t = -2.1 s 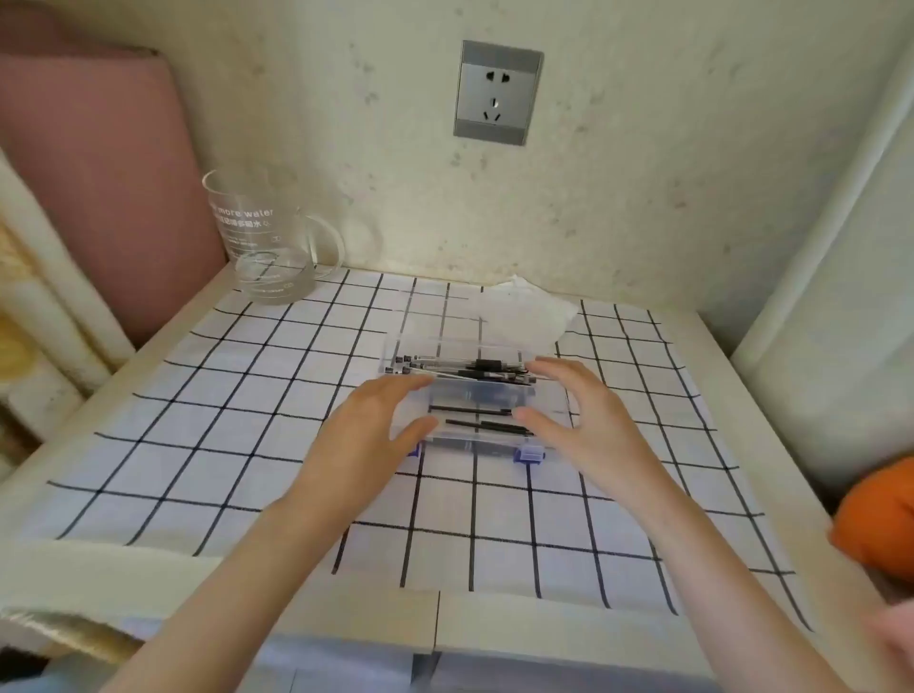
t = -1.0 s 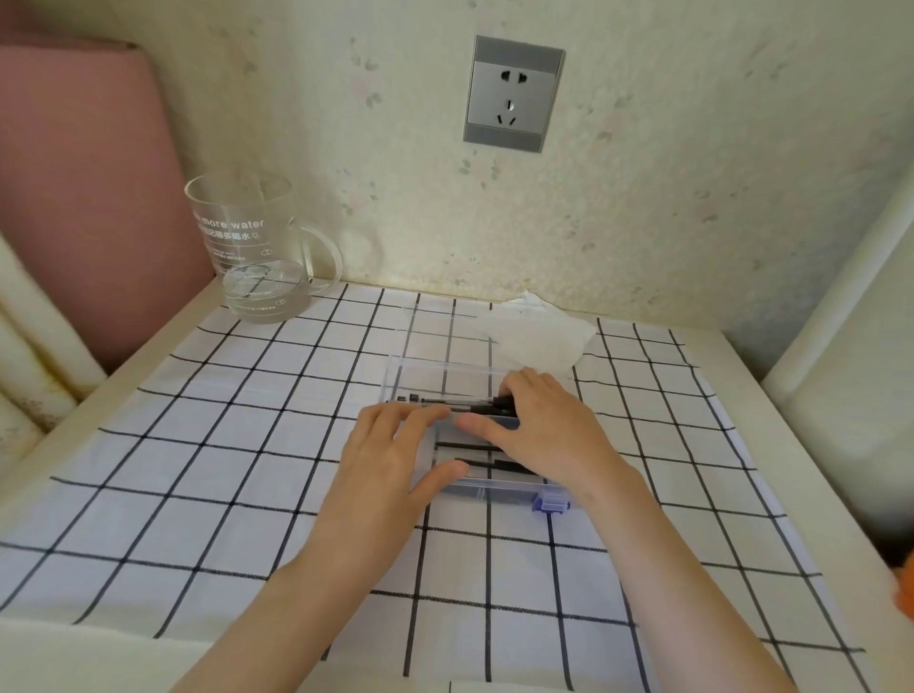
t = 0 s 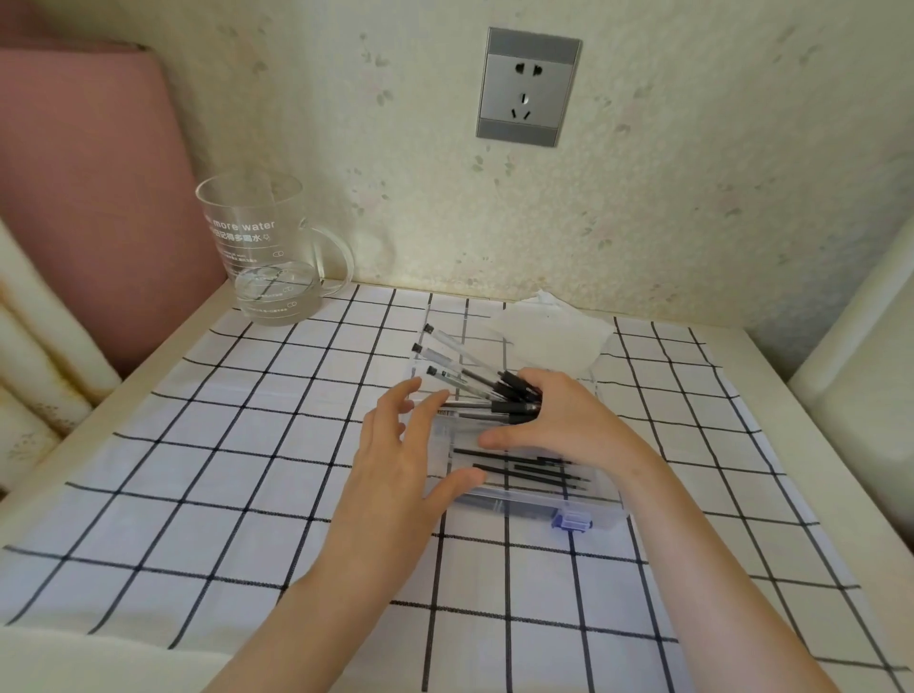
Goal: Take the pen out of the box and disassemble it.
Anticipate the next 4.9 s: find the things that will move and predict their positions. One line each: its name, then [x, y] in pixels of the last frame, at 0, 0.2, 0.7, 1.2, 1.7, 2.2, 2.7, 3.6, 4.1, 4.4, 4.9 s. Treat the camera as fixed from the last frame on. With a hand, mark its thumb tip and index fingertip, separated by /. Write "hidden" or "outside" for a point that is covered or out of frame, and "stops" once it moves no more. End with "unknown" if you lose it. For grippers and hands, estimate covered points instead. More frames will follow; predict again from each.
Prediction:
bunch of black gel pens: [486, 391] [491, 379] [501, 366] [508, 601] [509, 628] [529, 610] [545, 628] [575, 688] stops
gel pen with black grip: hidden hidden hidden hidden hidden hidden hidden [455, 592] [482, 583] [492, 578] [472, 549]
clear pen cap with black clip: hidden hidden hidden hidden hidden hidden hidden [550, 592] [545, 571] [543, 565] [588, 529]
left hand: [485, 470]/[452, 387] [485, 472]/[451, 387] [484, 474]/[450, 378] [490, 639]/[508, 483] [471, 607]/[486, 560] [485, 597]/[492, 544] [506, 591]/[498, 548] [506, 614]/[489, 586] [564, 604]/[550, 559] [554, 589]/[558, 561] [544, 579]/[531, 505]
right hand: [472, 441]/[491, 409] [478, 422]/[499, 401] [498, 403]/[511, 379] [497, 622]/[503, 563] [502, 639]/[503, 548] [561, 585]/[551, 569] [549, 618]/[545, 560] [564, 621]/[562, 602] [544, 584]/[539, 561] [554, 569]/[554, 567] [611, 538]/[606, 533]

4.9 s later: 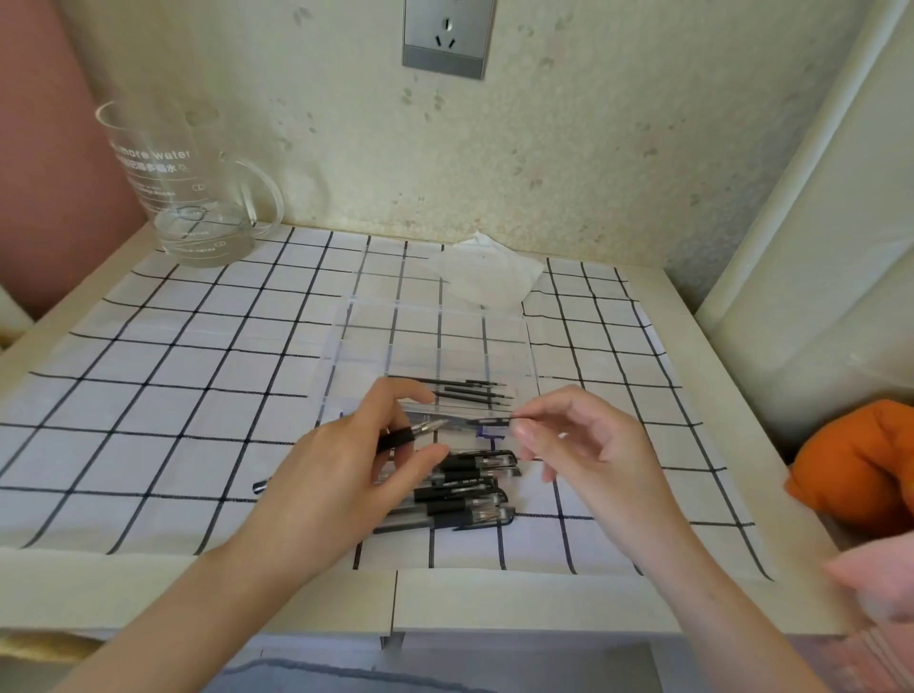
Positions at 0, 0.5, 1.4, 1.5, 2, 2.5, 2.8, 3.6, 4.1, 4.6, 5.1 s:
gel pen with black grip: [388, 440] [399, 449] [434, 450] [443, 443] [451, 423] [437, 436] [447, 423] [437, 419] [446, 428] [454, 428] [437, 414]
clear pen cap with black clip: [496, 423] [531, 484] hidden hidden hidden hidden hidden hidden [520, 494] stops
small metal pen nose cone: [433, 426] [457, 436] [476, 429] [480, 422] [477, 403] [482, 395] [485, 390] [478, 384] [486, 399] [488, 398] [529, 405]
left hand: [450, 458]/[443, 403] [454, 454]/[457, 433] [476, 460]/[459, 442] [478, 456]/[466, 441] [462, 433]/[460, 427] [474, 440]/[452, 408] [469, 434]/[468, 412] [444, 427]/[447, 418] [452, 435]/[453, 428] [454, 429]/[466, 435] [436, 422]/[441, 424]
right hand: [514, 429]/[510, 425] [537, 501]/[538, 489] [475, 436]/[468, 433] [480, 426]/[478, 429] [476, 406]/[461, 400] [484, 402]/[463, 393] [484, 399]/[464, 390] [477, 394]/[452, 382] [491, 400]/[479, 403] [496, 397]/[479, 396] [530, 398]/[524, 398]

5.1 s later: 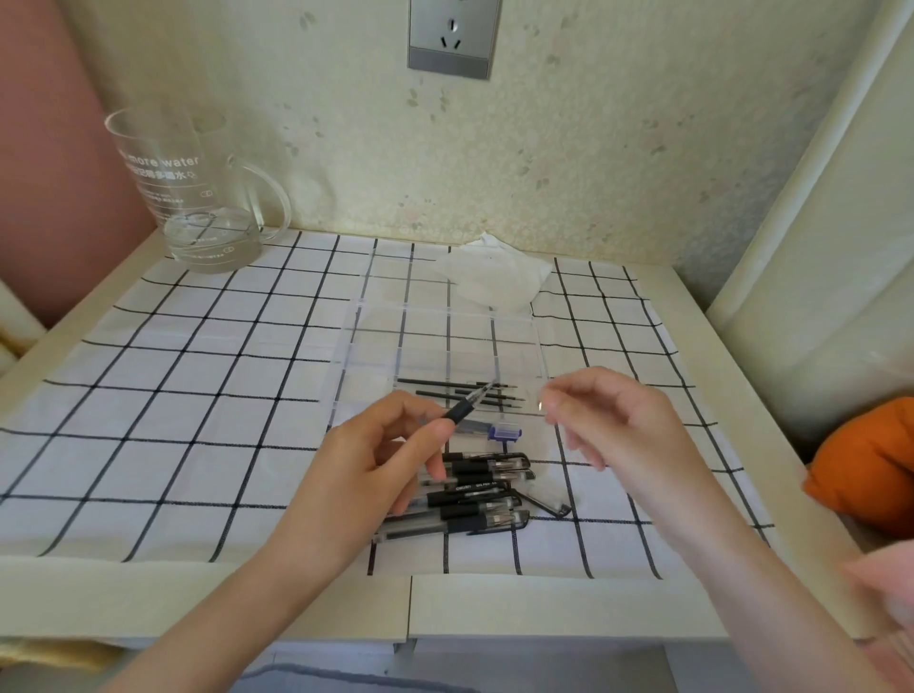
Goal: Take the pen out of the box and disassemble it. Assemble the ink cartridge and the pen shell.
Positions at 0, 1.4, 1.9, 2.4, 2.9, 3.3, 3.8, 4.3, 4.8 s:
gel pen with black grip: [450, 417] [467, 437] [458, 426] [442, 405] [435, 401] [433, 401] [431, 396] [429, 399] [430, 404]
small metal pen nose cone: [543, 407] [532, 474] hidden hidden hidden hidden hidden hidden hidden
thin black ink refill: [481, 391] [519, 405] [610, 457] [561, 480] stops
thin black ink refill: hidden hidden hidden [472, 385] [472, 385] [472, 386] [463, 369] [534, 342] [530, 345]
left hand: [450, 426]/[454, 428] [471, 447]/[474, 443] [454, 434]/[457, 434] [441, 418]/[446, 419] [433, 410]/[441, 412] [433, 408]/[441, 412] [428, 406]/[438, 409] [431, 411]/[435, 407] [434, 416]/[434, 408]
right hand: [543, 400]/[537, 400] [551, 381]/[528, 382] [593, 376]/[591, 393] [550, 364]/[532, 366] [467, 401]/[477, 407] [467, 405]/[465, 405] [493, 368]/[490, 354] [602, 297]/[585, 309] [595, 298]/[580, 312]

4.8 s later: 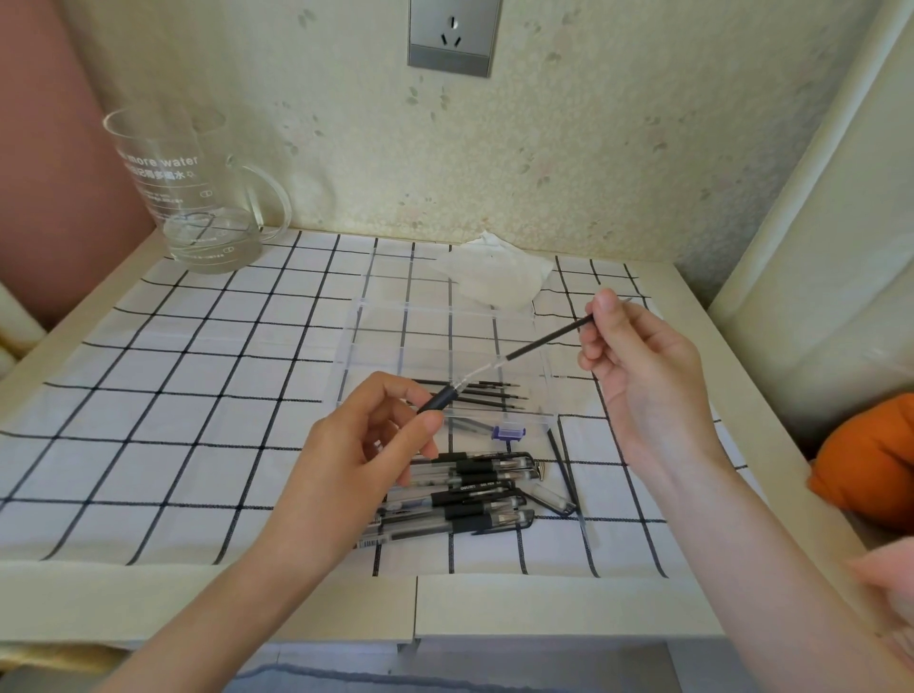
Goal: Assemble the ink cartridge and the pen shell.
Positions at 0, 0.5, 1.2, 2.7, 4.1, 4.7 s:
gel pen with black grip: [434, 404] [438, 410] [446, 415] [449, 431] [460, 424] [457, 419]
small metal pen nose cone: hidden hidden [536, 467] [490, 409] [483, 410] [493, 387]
thin black ink refill: [534, 344] [473, 384] [486, 388] hidden hidden hidden
left hand: [438, 417]/[439, 408] [440, 419]/[442, 416] [448, 424]/[449, 419] [459, 443]/[460, 426] [464, 431]/[466, 410] [452, 430]/[463, 414]
right hand: [600, 297]/[584, 310] [517, 402]/[518, 425] [538, 454]/[531, 453] [487, 409]/[484, 408] [474, 399]/[484, 412] [485, 401]/[464, 394]

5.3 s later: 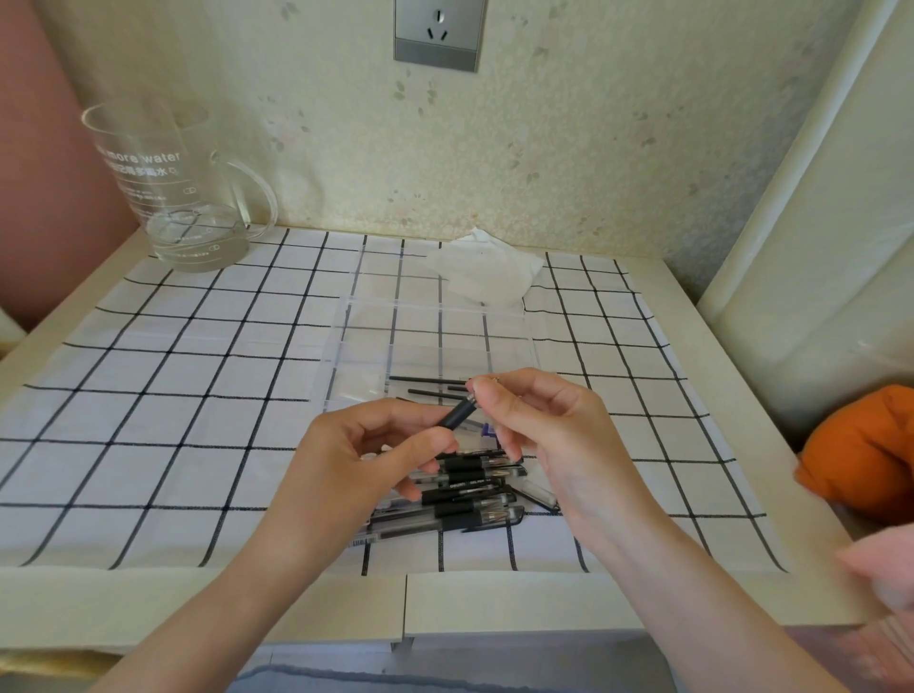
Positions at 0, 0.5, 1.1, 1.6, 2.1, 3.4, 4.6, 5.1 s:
gel pen with black grip: [447, 421] [438, 413] [438, 419] [443, 428] [440, 433] [416, 349] stops
clear pen cap with black clip: [534, 494] [532, 491] [541, 364] [496, 399] [484, 413] [463, 363] stops
gel pen with black grip: hidden hidden hidden hidden hidden [434, 527] [453, 515] [454, 518]
left hand: [450, 439]/[459, 419] [439, 427]/[446, 412] [441, 430]/[448, 414] [447, 440]/[454, 424] [441, 442]/[451, 427] [443, 474]/[445, 467] [448, 523]/[449, 514] [445, 527]/[448, 525]
right hand: [477, 388]/[465, 395] [530, 509]/[536, 487] [549, 359]/[529, 352] [497, 397]/[480, 391] [487, 409]/[470, 405] [500, 341]/[474, 315] [516, 373]/[483, 367] [514, 377]/[481, 376]

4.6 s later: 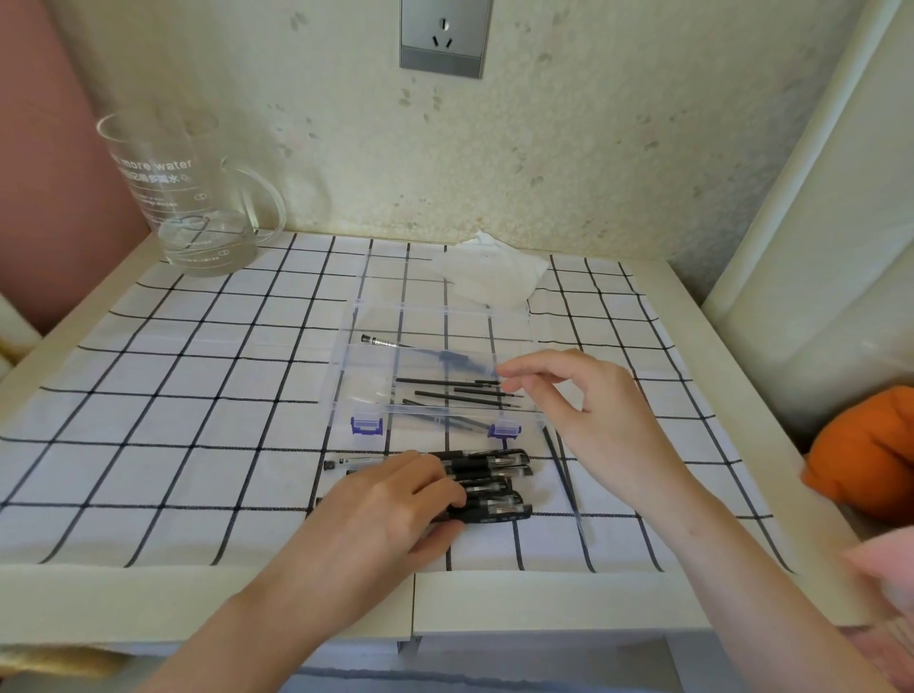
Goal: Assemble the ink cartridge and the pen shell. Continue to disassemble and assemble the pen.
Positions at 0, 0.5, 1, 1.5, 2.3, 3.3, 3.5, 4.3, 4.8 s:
gel pen with black grip: [460, 514] [461, 518] [420, 430] [437, 428] [394, 434] [444, 421] [446, 429] [446, 431] [449, 421]
clear pen cap with black clip: [506, 512] [502, 517] [476, 404] [461, 415] [480, 397] [487, 527] stops
left hand: [455, 523]/[456, 514] [452, 527]/[455, 525] [427, 443]/[428, 426] [447, 427]/[474, 428] [454, 423]/[440, 392] [452, 434]/[458, 419] [468, 447]/[457, 410] [445, 412]/[455, 395] [458, 425]/[452, 412]
right hand: [521, 374]/[489, 369] [520, 379]/[487, 377] [506, 371]/[480, 373] [473, 409]/[458, 407] [500, 389]/[489, 384] [473, 403]/[459, 397] [466, 403]/[458, 400] [484, 388]/[465, 384] [484, 392]/[463, 386]

